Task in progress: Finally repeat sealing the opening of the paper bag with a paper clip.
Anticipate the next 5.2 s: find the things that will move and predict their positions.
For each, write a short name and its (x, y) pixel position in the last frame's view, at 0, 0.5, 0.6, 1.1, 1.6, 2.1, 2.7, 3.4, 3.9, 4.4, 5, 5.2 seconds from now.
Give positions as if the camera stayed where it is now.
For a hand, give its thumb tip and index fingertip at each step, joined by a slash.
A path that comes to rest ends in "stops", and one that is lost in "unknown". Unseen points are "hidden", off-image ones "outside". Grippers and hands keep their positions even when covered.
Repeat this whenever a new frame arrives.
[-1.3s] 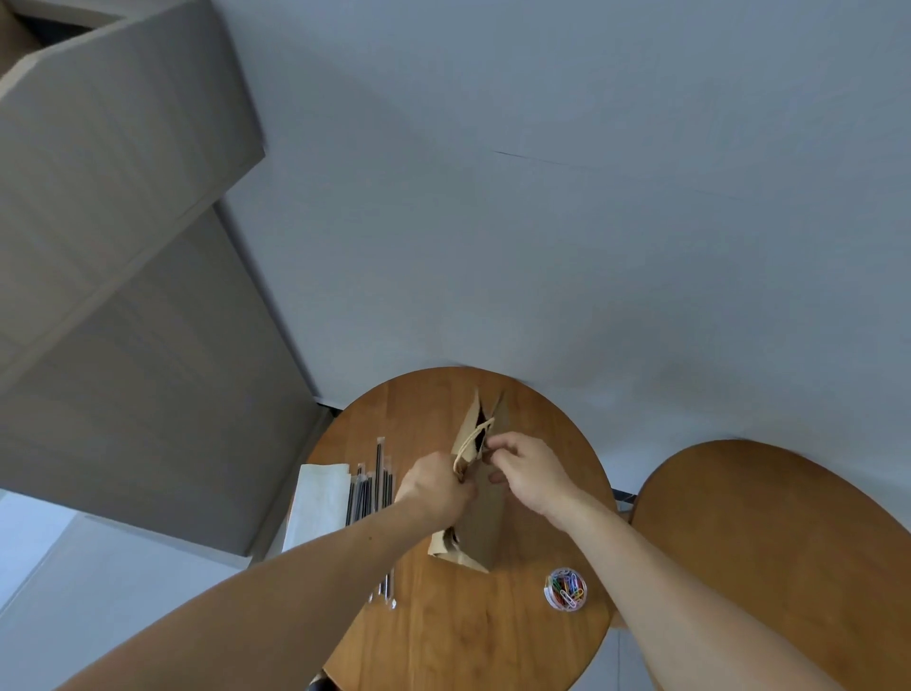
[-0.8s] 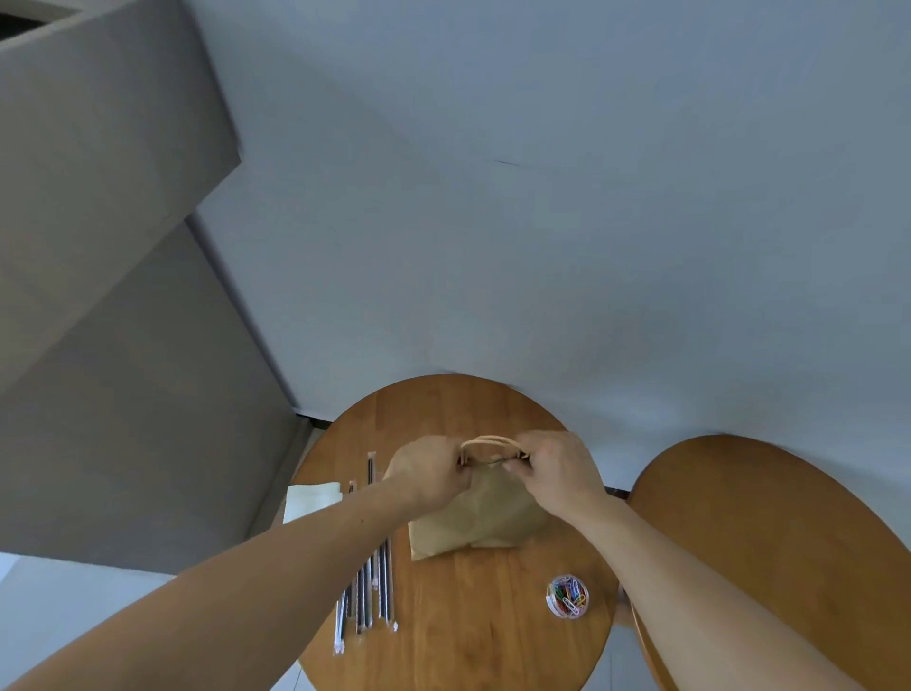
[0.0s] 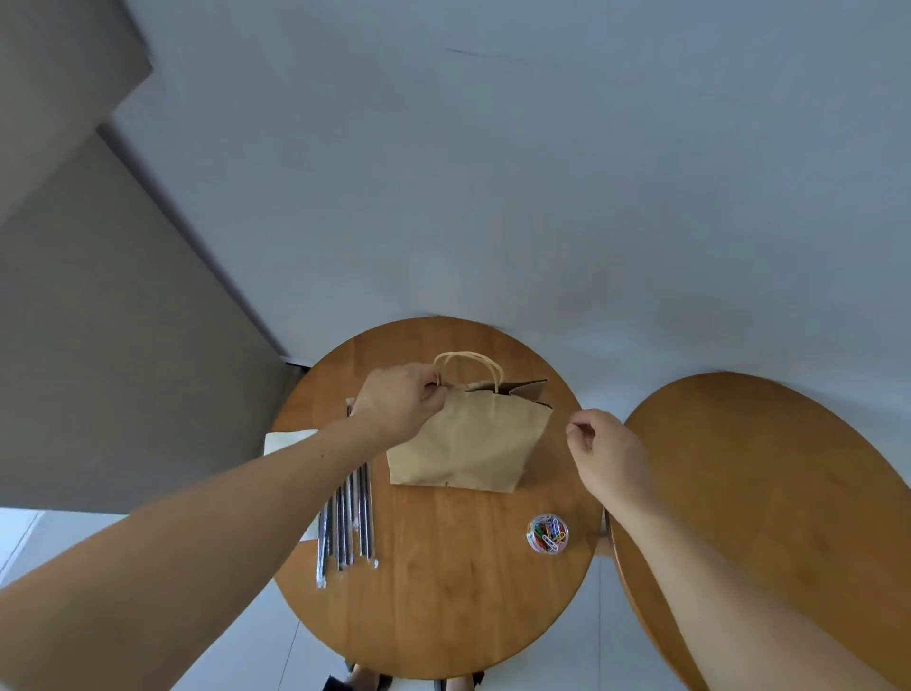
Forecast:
white paper clip: hidden hidden hidden hidden (485, 421) (467, 390) (468, 388) (467, 392) (460, 403) (464, 406) stops
left hand: (441, 386)/(450, 392) (438, 393)/(446, 394) (438, 394)/(445, 395) (448, 396)/(456, 400) (455, 393)/(461, 390) (458, 384)/(450, 399) (455, 383)/(450, 394) (456, 383)/(459, 392) (452, 389)/(452, 402) (453, 390)/(455, 395) (459, 388)/(462, 396) (459, 395)/(455, 388)
right hand: (575, 427)/(568, 420) (550, 536)/(556, 543) (546, 537)/(555, 539) (555, 520)/(558, 524) (486, 418)/(485, 415) (472, 382)/(472, 377) (472, 378)/(469, 375) (470, 386)/(471, 381) (461, 399)/(466, 394) (461, 403)/(467, 396) (460, 401)/(464, 399) (463, 405)/(469, 387)

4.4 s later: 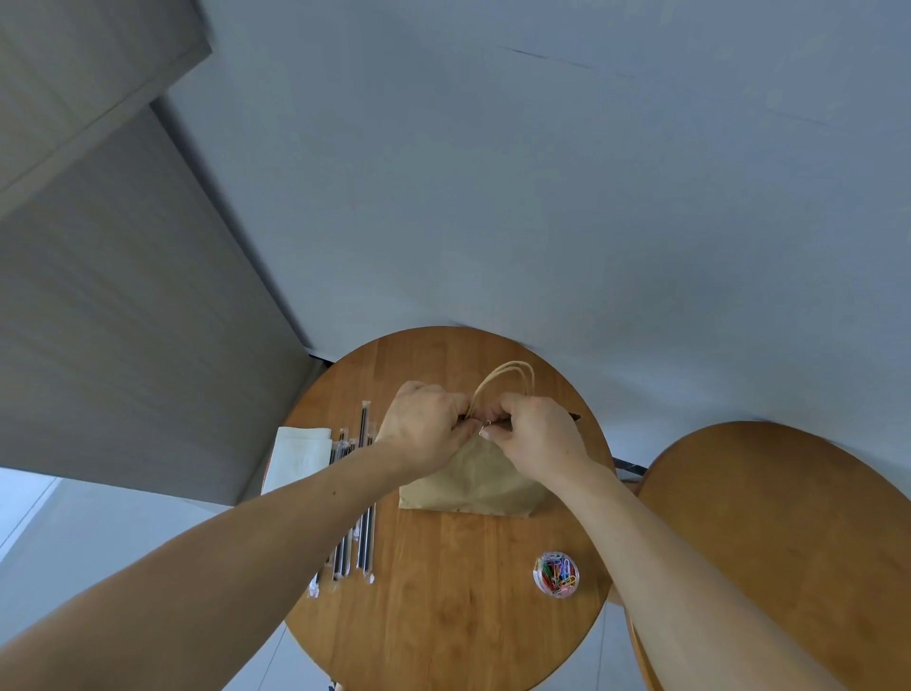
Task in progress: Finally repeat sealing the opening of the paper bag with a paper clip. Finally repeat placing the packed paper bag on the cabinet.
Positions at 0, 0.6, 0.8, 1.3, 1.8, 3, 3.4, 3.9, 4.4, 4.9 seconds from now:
brown paper bag with handles: (474, 469) (473, 471) (476, 469) (475, 462) (472, 453) hidden hidden outside outside outside
white paper clip: (483, 427) (484, 427) (487, 424) (469, 422) (468, 411) hidden hidden hidden hidden hidden
left hand: (473, 409)/(475, 415) (479, 409)/(482, 418) (479, 416)/(475, 408) (412, 446)/(416, 417) (402, 430)/(412, 434) unknown
right hand: (480, 425)/(487, 418) (480, 422)/(484, 420) (483, 428)/(490, 409) (540, 442)/(542, 421) (543, 418)/(540, 423) unknown

